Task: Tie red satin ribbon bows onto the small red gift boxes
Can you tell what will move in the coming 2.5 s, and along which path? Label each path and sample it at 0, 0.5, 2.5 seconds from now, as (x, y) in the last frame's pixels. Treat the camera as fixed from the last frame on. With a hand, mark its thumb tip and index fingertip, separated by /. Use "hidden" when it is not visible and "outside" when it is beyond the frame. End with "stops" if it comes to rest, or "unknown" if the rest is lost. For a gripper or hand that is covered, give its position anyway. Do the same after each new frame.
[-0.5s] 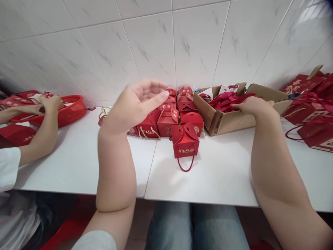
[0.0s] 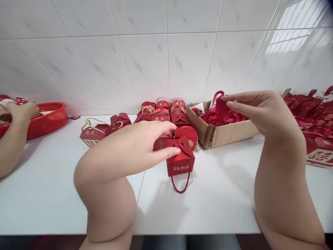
red satin ribbon: (221, 106) (207, 118) (224, 139)
left hand: (179, 149)/(174, 142) (209, 122)/(205, 114) (188, 158)/(179, 151)
right hand: (228, 103)/(223, 99) (215, 123)/(207, 116) (220, 122)/(219, 126)

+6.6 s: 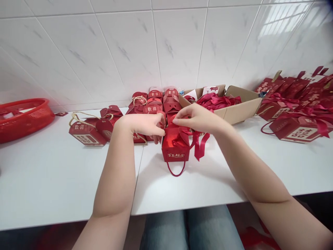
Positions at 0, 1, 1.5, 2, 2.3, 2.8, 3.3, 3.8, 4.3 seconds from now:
red satin ribbon: (197, 138) (182, 141) (175, 133) (157, 114) (156, 115) (162, 124) (163, 120) (167, 121) (166, 117)
left hand: (164, 137)/(164, 130) (161, 134)/(161, 137) (157, 125)/(154, 127) (103, 63)/(106, 56) (88, 59)/(85, 49) (115, 70)/(118, 71) (140, 78)/(137, 64) (154, 65)/(153, 60) (159, 57)/(158, 45)
right hand: (174, 123)/(178, 128) (166, 128)/(174, 133) (169, 122)/(174, 128) (196, 140)/(196, 136) (196, 131)/(200, 133) (211, 96)/(211, 100) (215, 92)/(201, 90) (195, 74)/(190, 85) (194, 62)/(187, 81)

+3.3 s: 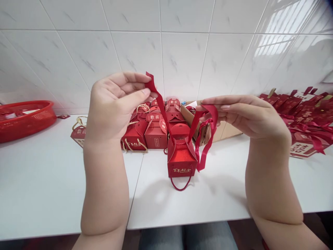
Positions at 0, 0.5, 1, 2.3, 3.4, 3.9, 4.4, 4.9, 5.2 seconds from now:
small red gift box with gold lettering and red cord handle: (182, 160) (182, 160) (182, 160) (188, 162) (186, 165) stops
red satin ribbon: (169, 131) (172, 131) (172, 128) (187, 109) (193, 97) (197, 101) (199, 107) (193, 111) (190, 114)
left hand: (151, 92)/(150, 81) (164, 81)/(164, 77) (169, 76)/(169, 66) (193, 88)/(186, 85) (190, 92)/(173, 58) (190, 94)/(192, 93) (199, 114)/(205, 95) (186, 110)/(194, 90) (185, 110)/(194, 90)
right hand: (217, 107)/(205, 104) (200, 92)/(194, 100) (200, 82)/(192, 96) (204, 78)/(198, 80) (196, 80)/(200, 107) (199, 83)/(192, 92) (208, 88)/(202, 98) (201, 107)/(197, 111) (198, 103)/(194, 105)

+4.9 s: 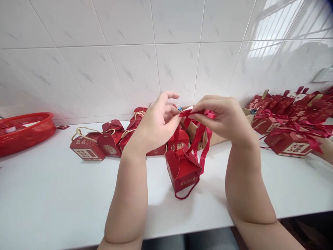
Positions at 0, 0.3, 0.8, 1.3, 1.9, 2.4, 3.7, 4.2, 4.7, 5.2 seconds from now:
small red gift box with gold lettering and red cord handle: (183, 171) (183, 171) (183, 176) (186, 185) (185, 174) (184, 171) (184, 175) stops
red satin ribbon: (186, 120) (183, 123) (189, 120) (195, 123) (183, 157) (182, 157) (183, 160) (184, 160) (185, 163) (184, 164)
left hand: (180, 119)/(185, 100) (178, 119)/(185, 100) (183, 113)/(182, 94) (167, 115)/(177, 92) (126, 168)/(124, 157) (125, 179)/(127, 171) (177, 159)/(168, 152) (177, 159)/(167, 170) (180, 162)/(173, 163) (170, 158)/(169, 160)
right hand: (193, 116)/(190, 119) (190, 112)/(186, 115) (191, 104)/(189, 110) (203, 108)/(203, 114) (229, 136)/(229, 140) (231, 148)/(235, 152) (192, 159)/(190, 147) (191, 157)/(202, 166) (189, 164)/(202, 169) (193, 162)/(205, 168)

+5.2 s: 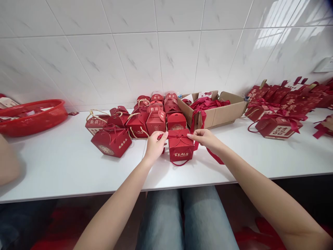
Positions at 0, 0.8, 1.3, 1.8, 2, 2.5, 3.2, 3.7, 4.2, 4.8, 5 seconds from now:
small red gift box with gold lettering and red cord handle: (181, 147) (180, 148) (180, 148) (180, 148) (180, 148) (180, 148) (180, 148) (178, 149) (180, 150) (183, 153) (179, 154)
red satin ribbon: (180, 138) (186, 133) (191, 131) (193, 127) (189, 129) (185, 132) (182, 134) (176, 135) (175, 134) (176, 134) (182, 129)
left hand: (168, 132)/(168, 136) (179, 133)/(179, 132) (184, 131)/(185, 130) (191, 135)/(186, 136) (190, 135)/(186, 136) (185, 133)/(184, 127) (183, 130)/(181, 126) (170, 136)/(166, 135) (172, 134)/(165, 139) (189, 126)/(187, 129) (195, 117)/(190, 116)
right hand: (186, 134)/(196, 140) (197, 134)/(196, 135) (193, 127)/(193, 130) (198, 120)/(190, 119) (195, 121)/(189, 116) (191, 131)/(186, 129) (182, 134)/(180, 135) (180, 137)/(178, 136) (180, 134)/(177, 134) (176, 139)/(179, 144) (175, 139)/(183, 147)

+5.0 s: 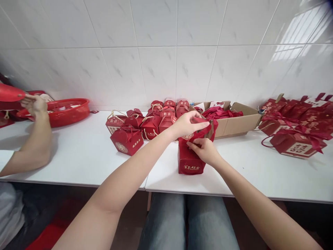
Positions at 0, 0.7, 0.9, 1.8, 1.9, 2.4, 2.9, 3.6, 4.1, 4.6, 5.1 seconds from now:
red satin ribbon: (197, 135) (193, 137) (193, 137) (191, 141) (192, 141) (193, 139) (195, 140) (194, 140) (195, 143) (195, 147) (194, 149)
left hand: (211, 125)/(205, 123) (189, 141)/(187, 140) (191, 143)/(189, 138) (192, 142)/(190, 139) (192, 142)/(190, 140) (188, 143)/(193, 142) (191, 142)/(194, 142) (192, 145)/(191, 143) (191, 144)/(192, 143) (189, 145)/(191, 145) (188, 144)/(191, 145)
right hand: (189, 143)/(195, 152) (189, 142)/(200, 139) (190, 142)/(199, 140) (192, 145)/(188, 140) (192, 145)/(188, 142) (192, 145)/(190, 144) (193, 146)/(191, 151) (194, 143)/(190, 145) (196, 141)/(192, 149) (203, 147)/(204, 148) (199, 146)/(194, 143)

